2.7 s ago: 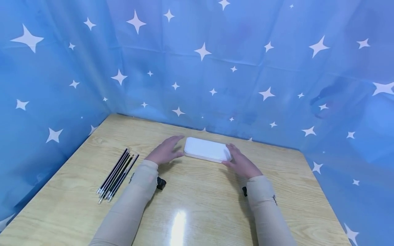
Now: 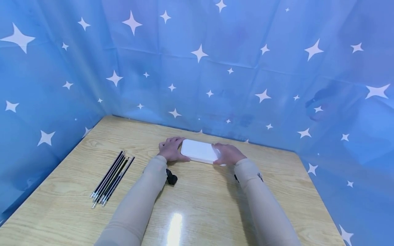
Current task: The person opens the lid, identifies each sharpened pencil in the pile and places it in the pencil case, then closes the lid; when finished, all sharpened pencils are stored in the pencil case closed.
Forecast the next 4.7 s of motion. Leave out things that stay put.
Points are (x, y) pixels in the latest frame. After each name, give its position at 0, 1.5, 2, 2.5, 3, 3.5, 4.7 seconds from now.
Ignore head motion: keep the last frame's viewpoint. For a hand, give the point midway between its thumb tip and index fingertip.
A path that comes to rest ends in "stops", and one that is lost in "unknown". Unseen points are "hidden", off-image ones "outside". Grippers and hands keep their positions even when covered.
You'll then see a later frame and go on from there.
right hand: (218, 154) (217, 154) (215, 154) (213, 154) (214, 153) (214, 152) (231, 138)

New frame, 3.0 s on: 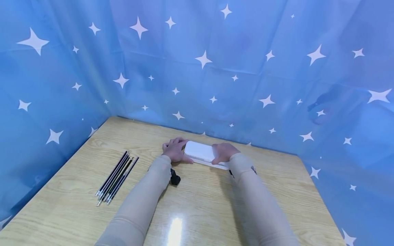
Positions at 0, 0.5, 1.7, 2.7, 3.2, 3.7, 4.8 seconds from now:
white hinged pencil case: (206, 154) (206, 154) (208, 150) (209, 146) stops
right hand: (216, 154) (216, 154) (234, 140) (236, 137) (235, 141) (231, 151) (228, 158)

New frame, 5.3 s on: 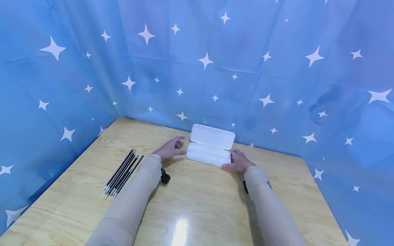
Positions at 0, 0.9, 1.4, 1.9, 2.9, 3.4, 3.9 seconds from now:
left hand: (189, 144) (168, 148) (157, 152) (147, 154) (140, 166) (140, 171) (138, 174)

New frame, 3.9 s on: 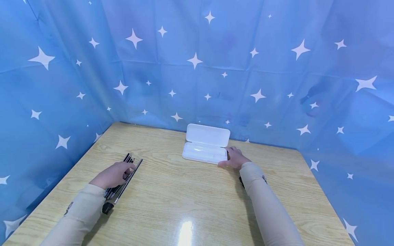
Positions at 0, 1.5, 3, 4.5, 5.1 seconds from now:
short dark sharpened pencil: hidden hidden (131, 169) (148, 159) (154, 157)
left hand: (134, 177) (132, 179) (142, 164) (158, 154) (164, 151)

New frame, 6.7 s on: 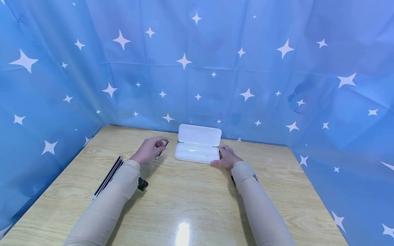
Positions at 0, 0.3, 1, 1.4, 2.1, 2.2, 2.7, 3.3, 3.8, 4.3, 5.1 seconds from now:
short dark sharpened pencil: (163, 149) (165, 149) (173, 144) (177, 140) (182, 139) (183, 139) (184, 143) (187, 146) (188, 148) stops
left hand: (172, 144) (174, 143) (182, 138) (186, 135) (190, 137) (191, 138) (192, 141) (195, 146) (196, 148) (192, 146) (178, 146)

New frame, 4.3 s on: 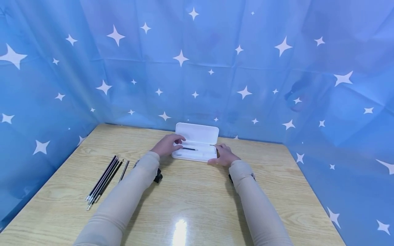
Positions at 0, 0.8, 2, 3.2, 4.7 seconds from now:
left hand: (189, 144) (175, 145) (156, 150) (133, 157) (122, 174)

